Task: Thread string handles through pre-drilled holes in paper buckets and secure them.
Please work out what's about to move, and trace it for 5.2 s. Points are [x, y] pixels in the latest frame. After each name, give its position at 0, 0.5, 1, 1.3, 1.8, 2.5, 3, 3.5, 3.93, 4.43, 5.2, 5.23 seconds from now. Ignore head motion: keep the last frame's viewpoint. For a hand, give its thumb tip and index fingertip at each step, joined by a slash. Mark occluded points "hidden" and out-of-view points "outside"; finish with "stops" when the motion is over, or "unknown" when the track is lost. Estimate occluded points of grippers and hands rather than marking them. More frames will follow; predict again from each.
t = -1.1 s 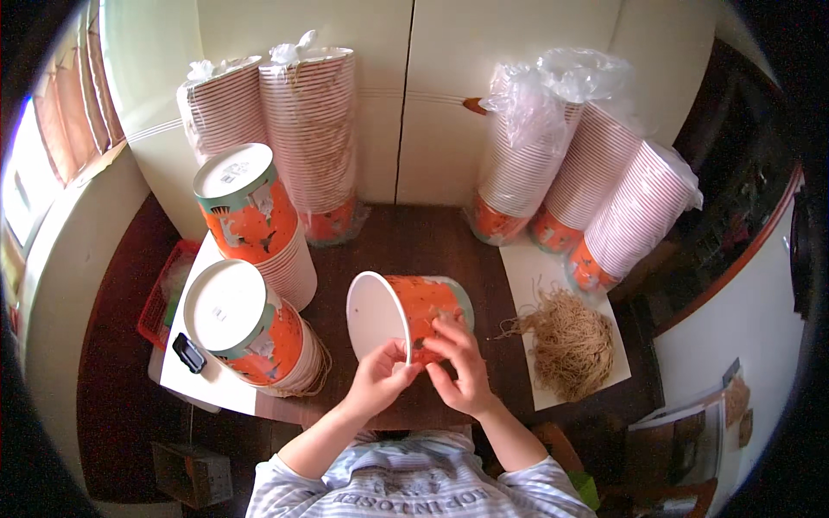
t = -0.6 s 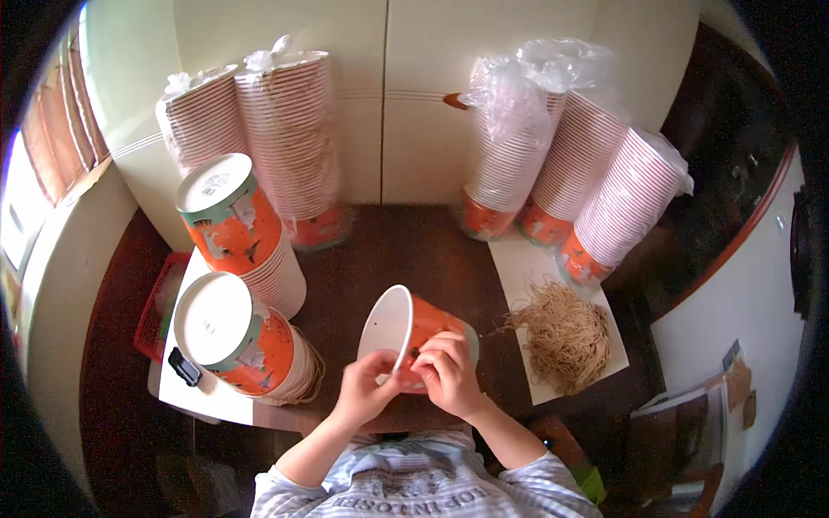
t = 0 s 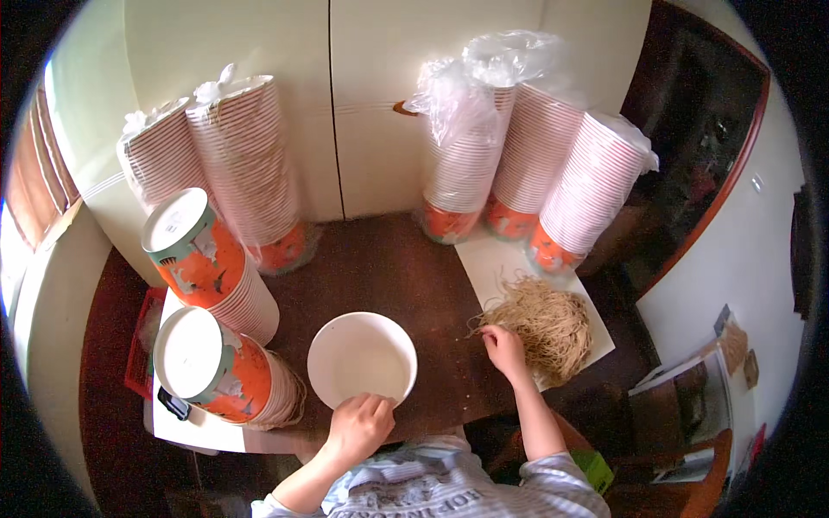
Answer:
orange paper bucket with white interior: [363, 363] [387, 365] [383, 374] [377, 373] [383, 375] [385, 376] [387, 361] [400, 364] stops
tan string handle: [477, 330] [480, 320] [455, 330] [428, 383] [426, 431] [417, 445] [420, 439] [428, 420] [447, 411] stops
left hand: [386, 414]/[390, 406] [411, 418]/[411, 407] [390, 428]/[389, 419] [419, 413]/[419, 396] [393, 411]/[390, 406] [374, 423]/[375, 415] [343, 336]/[344, 319] [355, 370]/[352, 344] stops
right hand: [486, 336]/[484, 330] [481, 306]/[480, 309] [482, 312]/[472, 316] [453, 353]/[437, 361] [437, 382]/[457, 362] [391, 416]/[390, 406] [401, 392]/[404, 389] [379, 358]/[381, 352] [363, 348]/[366, 346] stops

